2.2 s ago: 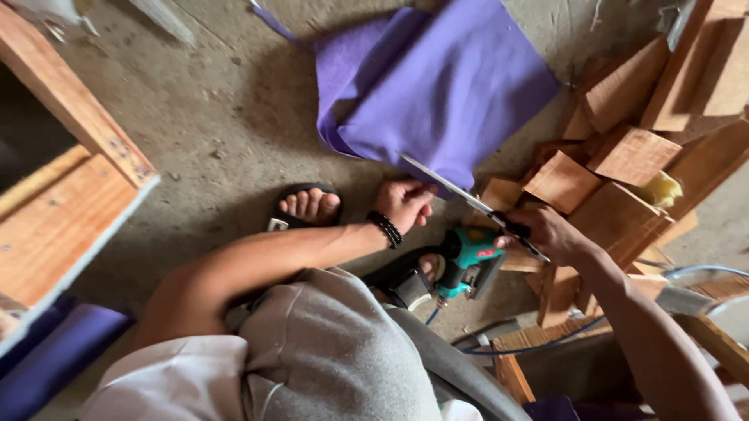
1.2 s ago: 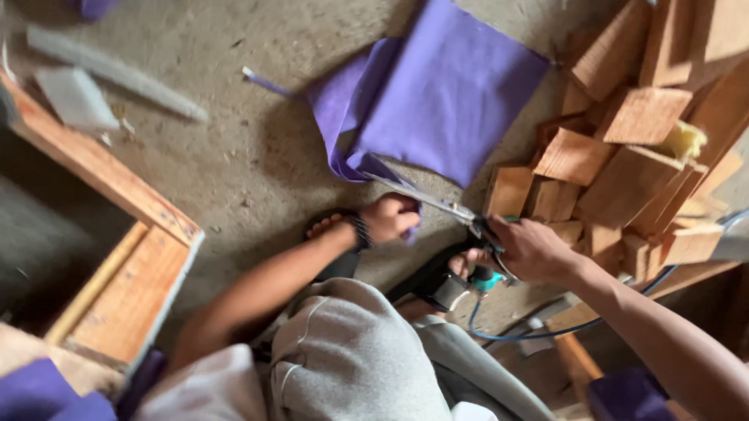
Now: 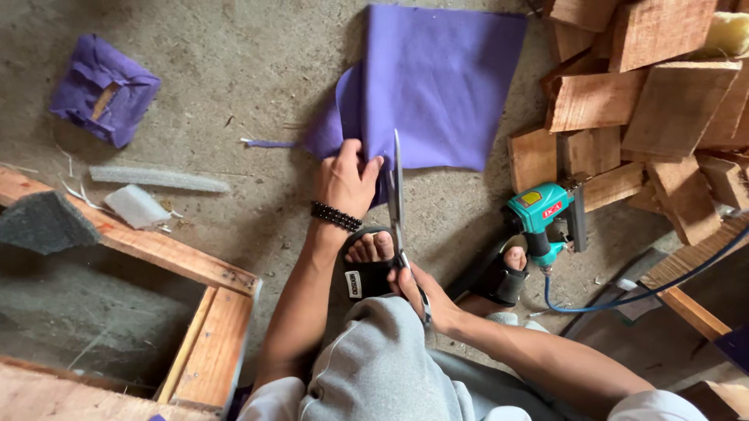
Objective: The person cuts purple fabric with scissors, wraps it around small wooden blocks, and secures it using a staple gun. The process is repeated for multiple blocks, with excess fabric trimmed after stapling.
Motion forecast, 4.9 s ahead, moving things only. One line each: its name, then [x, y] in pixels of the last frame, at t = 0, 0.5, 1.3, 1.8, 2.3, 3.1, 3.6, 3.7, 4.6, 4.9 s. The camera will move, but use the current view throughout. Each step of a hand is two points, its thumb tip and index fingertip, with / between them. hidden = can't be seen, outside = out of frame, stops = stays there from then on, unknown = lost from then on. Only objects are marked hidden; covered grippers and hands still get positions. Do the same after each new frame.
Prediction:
large black-handled scissors: [399, 240] [395, 229] [400, 231] [396, 192] [402, 154] [516, 242] [426, 200] [399, 202] [362, 216] [407, 222]
purple fabric rectangle: [442, 88] [443, 88] [440, 96] [432, 86] [437, 75] [477, 78] [477, 78] [477, 78] [477, 78] [476, 47]
ragged purple fabric offcut: [339, 123] [347, 131] [345, 140] [341, 137] [351, 133] [346, 105] hidden hidden hidden hidden
left hand: [379, 154]/[361, 153] [373, 159]/[362, 176] [372, 168]/[362, 182] [370, 165]/[360, 182] [368, 162]/[359, 179] [281, 126]/[280, 126] [496, 287]/[513, 283] [512, 301]/[526, 296] [522, 293]/[523, 280] [461, 143]/[461, 124]
right hand: [400, 268]/[390, 281] [389, 258]/[389, 274] [399, 259]/[388, 270] [388, 218]/[391, 235] [397, 179]/[401, 198] [531, 276]/[548, 262] [417, 232]/[431, 214] [413, 236]/[426, 218] [434, 250]/[443, 237] [512, 170]/[521, 157]

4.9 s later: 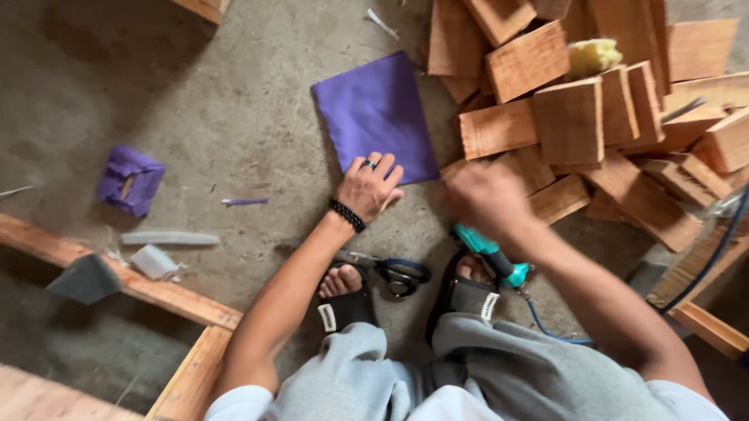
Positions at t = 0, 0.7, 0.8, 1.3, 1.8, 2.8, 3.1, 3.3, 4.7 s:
teal pneumatic staple gun: [489, 251] [489, 251] [489, 251] [489, 251] [489, 251] [489, 251] [489, 251] [489, 251] [443, 175]
purple fabric rectangle: [374, 119] [305, 103] [283, 111] [250, 153] stops
purple fabric rectangle: hidden [388, 115] [388, 115] [373, 189] [391, 169] [384, 137] [382, 138] [380, 129] [389, 160]
small wooden block: [476, 193] [476, 193] [476, 193] [476, 193] [476, 193] [391, 164] [390, 165] [379, 162] [392, 174]
left hand: [401, 187]/[395, 173] [265, 149]/[270, 149] [243, 159]/[246, 157] [363, 207]/[355, 174] [358, 180]/[346, 168] [354, 155]/[349, 150] [353, 156]/[347, 155] [352, 156]/[346, 154] [374, 194]/[376, 176]
right hand: [449, 202]/[453, 190] [425, 181]/[420, 155] [421, 186]/[420, 160] [404, 218]/[407, 210] [540, 186]/[569, 173] [400, 195]/[421, 149] [397, 200]/[394, 144] [381, 201]/[393, 147] [456, 203]/[459, 208]

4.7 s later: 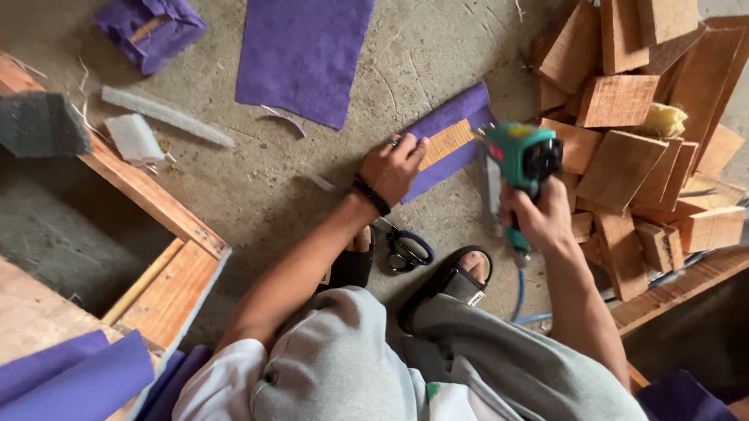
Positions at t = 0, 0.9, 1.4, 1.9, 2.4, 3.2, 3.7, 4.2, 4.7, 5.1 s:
teal pneumatic staple gun: [521, 164] [455, 156] [522, 203] [504, 214] [484, 203] [481, 157] [479, 167] [477, 168] [452, 178] [447, 213]
purple fabric rectangle: [445, 129] [431, 126] [429, 132] [425, 124] [415, 122] [414, 118] [415, 118] [422, 117] [431, 115] [467, 109]
small wooden block: [445, 144] [423, 146] [432, 143] [429, 134] [418, 123] [415, 122] [414, 120] [421, 119] [425, 115] [453, 116]
left hand: [413, 157]/[423, 139] [382, 166]/[387, 152] [428, 179]/[428, 173] [411, 149]/[406, 145] [409, 134]/[397, 131] [400, 146]/[401, 131] [408, 135]/[394, 131] [406, 129]/[394, 130] [400, 122]/[396, 100] [456, 148]/[450, 88]
right hand: [508, 196]/[506, 201] [454, 186]/[464, 193] [510, 227]/[505, 229] [495, 239]/[493, 247] [479, 231]/[474, 237] [465, 179]/[466, 191] [459, 189]/[462, 197] [461, 192]/[460, 200] [447, 207]/[456, 179] [473, 217]/[474, 190]

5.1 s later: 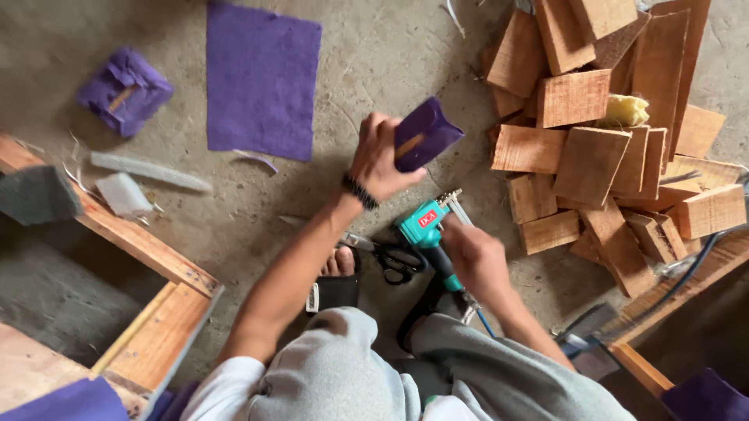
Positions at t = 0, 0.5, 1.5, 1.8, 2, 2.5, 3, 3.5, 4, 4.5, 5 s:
teal pneumatic staple gun: [431, 234] [431, 238] [431, 238] [431, 238] [430, 237] [460, 223] [439, 191] [423, 197] [461, 239] [441, 254] [441, 254]
purple fabric rectangle: [424, 136] [419, 162] [405, 169] [404, 171] [403, 170] [401, 168] [386, 162] [387, 161] [403, 163] [425, 184] [429, 175]
small wooden block: [410, 145] [414, 155] hidden hidden hidden [400, 179] [392, 174] [397, 170] [401, 167] hidden hidden
left hand: [422, 173]/[403, 120] [391, 158]/[416, 132] [416, 180]/[418, 140] [410, 167]/[413, 138] [407, 167]/[413, 138] [401, 162]/[405, 134] [392, 174]/[401, 133] [398, 163]/[401, 133] [374, 168]/[372, 142] [419, 196]/[419, 158] [418, 179]/[435, 148]
right hand: [449, 236]/[445, 209] [441, 159]/[427, 150] [418, 174]/[432, 171] [434, 222]/[442, 204] [429, 274]/[450, 234] [438, 250]/[448, 240] [426, 217]/[431, 207] [419, 224]/[428, 221] [449, 275]/[467, 230] [458, 184]/[434, 179] [445, 180]/[437, 167]

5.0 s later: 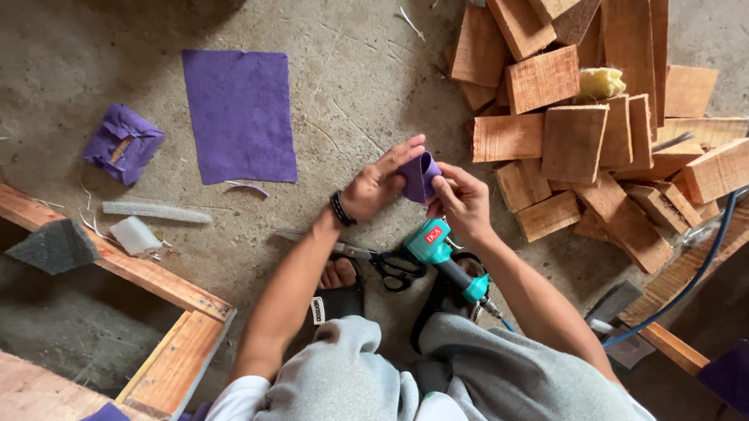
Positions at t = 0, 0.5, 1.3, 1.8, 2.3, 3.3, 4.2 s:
teal pneumatic staple gun: [441, 253] [441, 253] [441, 253] [437, 248] [465, 230] [448, 215] [446, 221]
purple fabric rectangle: [419, 177] [426, 167] [414, 175] [409, 181] [391, 174] [384, 171] [296, 162]
left hand: [406, 182]/[420, 149] [411, 175]/[426, 164] [426, 190]/[438, 157] [429, 191]/[435, 156] [411, 176]/[413, 142] [405, 183]/[410, 141] [275, 172]/[284, 167]
right hand: [436, 179]/[428, 166] [441, 172]/[434, 162] [426, 188]/[441, 180] [436, 274]/[451, 247] [457, 270]/[460, 248] [437, 245]/[439, 242] [448, 265]/[463, 211]

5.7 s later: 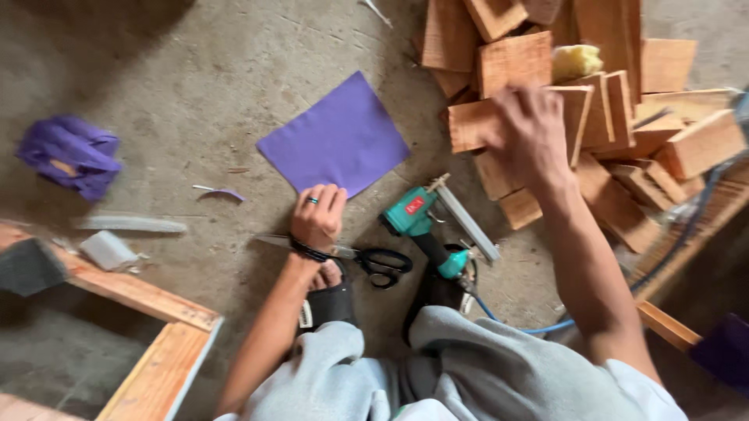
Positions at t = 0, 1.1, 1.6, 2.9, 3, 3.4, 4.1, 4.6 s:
teal pneumatic staple gun: [424, 222] [424, 222] [424, 222] [435, 222] [432, 217] [407, 200] [407, 204] [397, 200]
purple fabric rectangle: [335, 140] [331, 126] [331, 130] [329, 141] [329, 144] [338, 140] [342, 133] [376, 142]
small wooden block: [482, 124] [327, 163] [338, 163] [336, 165] [336, 165] [344, 163] [343, 158] [352, 160]
left hand: [344, 197]/[345, 187] [329, 213]/[326, 198] [325, 208]/[325, 205] [322, 193]/[310, 198] [323, 194]/[312, 197] [324, 190]/[311, 176] [299, 136]/[298, 124] [338, 144]/[339, 147]
right hand: [492, 138]/[502, 85] [351, 187]/[312, 138] [378, 180]/[358, 128] [426, 248]/[438, 227] [421, 243]/[431, 245] [411, 228]/[407, 233] [406, 235]/[409, 236] [396, 229]/[397, 232]

